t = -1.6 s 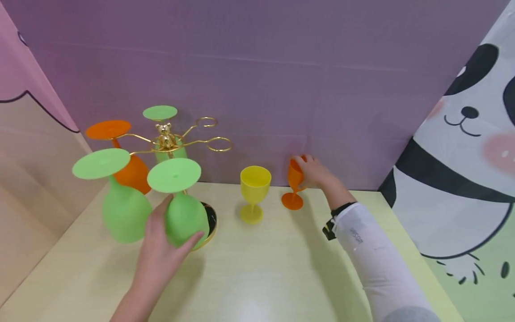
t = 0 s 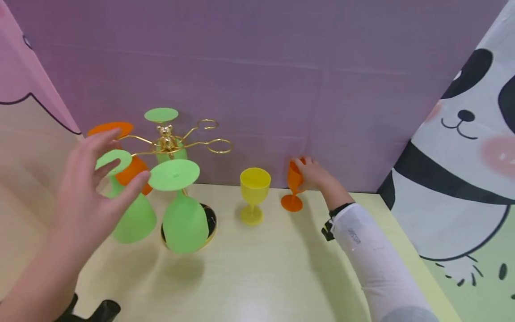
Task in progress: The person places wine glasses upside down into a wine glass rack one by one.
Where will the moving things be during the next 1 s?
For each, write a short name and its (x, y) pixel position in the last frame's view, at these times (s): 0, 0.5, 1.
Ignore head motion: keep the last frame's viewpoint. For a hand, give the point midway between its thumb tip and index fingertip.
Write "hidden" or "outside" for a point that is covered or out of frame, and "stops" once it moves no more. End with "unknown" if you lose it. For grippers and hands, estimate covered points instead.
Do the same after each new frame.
left hand: (139, 154) (148, 113) (155, 104)

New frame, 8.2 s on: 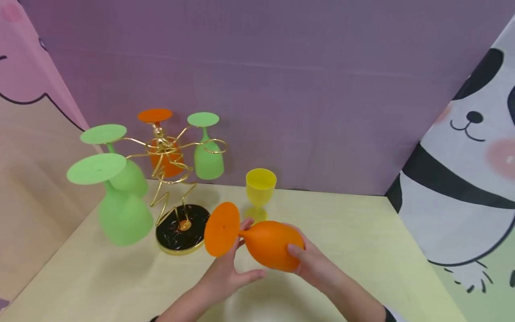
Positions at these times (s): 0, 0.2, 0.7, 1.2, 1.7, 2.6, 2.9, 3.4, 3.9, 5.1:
orange plastic wine glass: (262, 241) (259, 248) (261, 253) (262, 255) (261, 254) (237, 243) (209, 228) (171, 214) (168, 211) (177, 203)
left hand: (261, 244) (263, 250) (264, 258) (263, 260) (262, 259) (240, 251) (212, 235) (174, 219) (170, 212) (177, 200)
right hand: (281, 234) (277, 242) (272, 249) (273, 252) (270, 251) (273, 242) (274, 241) (279, 232) (290, 192) (255, 184)

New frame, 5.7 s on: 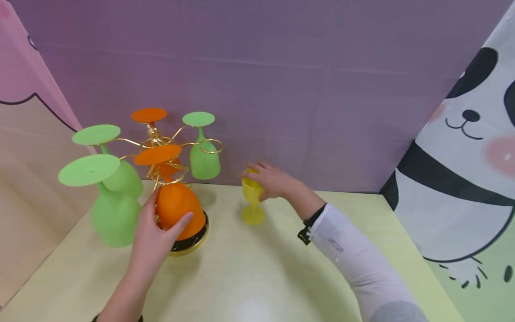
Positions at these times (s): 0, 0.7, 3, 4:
orange plastic wine glass: (175, 202) (175, 207) (180, 212) (180, 212)
gold wine glass rack with black base: (170, 176) (170, 176) (170, 176) (159, 155)
left hand: (176, 198) (177, 208) (123, 144) (166, 119)

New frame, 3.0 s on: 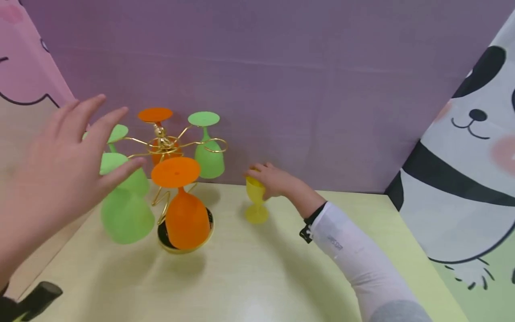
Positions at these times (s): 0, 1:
left hand: (131, 143) (172, 119)

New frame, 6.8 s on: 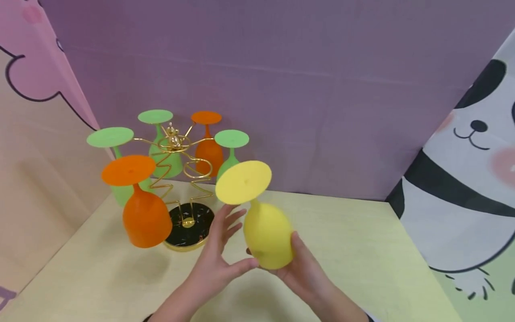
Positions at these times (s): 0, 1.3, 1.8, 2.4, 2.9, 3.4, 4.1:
yellow plastic wine glass: (263, 224) (237, 228) (194, 204) (191, 193) (197, 190) (200, 190) (200, 196)
left hand: (247, 230) (237, 231) (197, 208) (192, 196) (196, 189) (200, 193) (200, 200)
right hand: (280, 224) (261, 237) (275, 227) (310, 213) (327, 207) (337, 208) (340, 220)

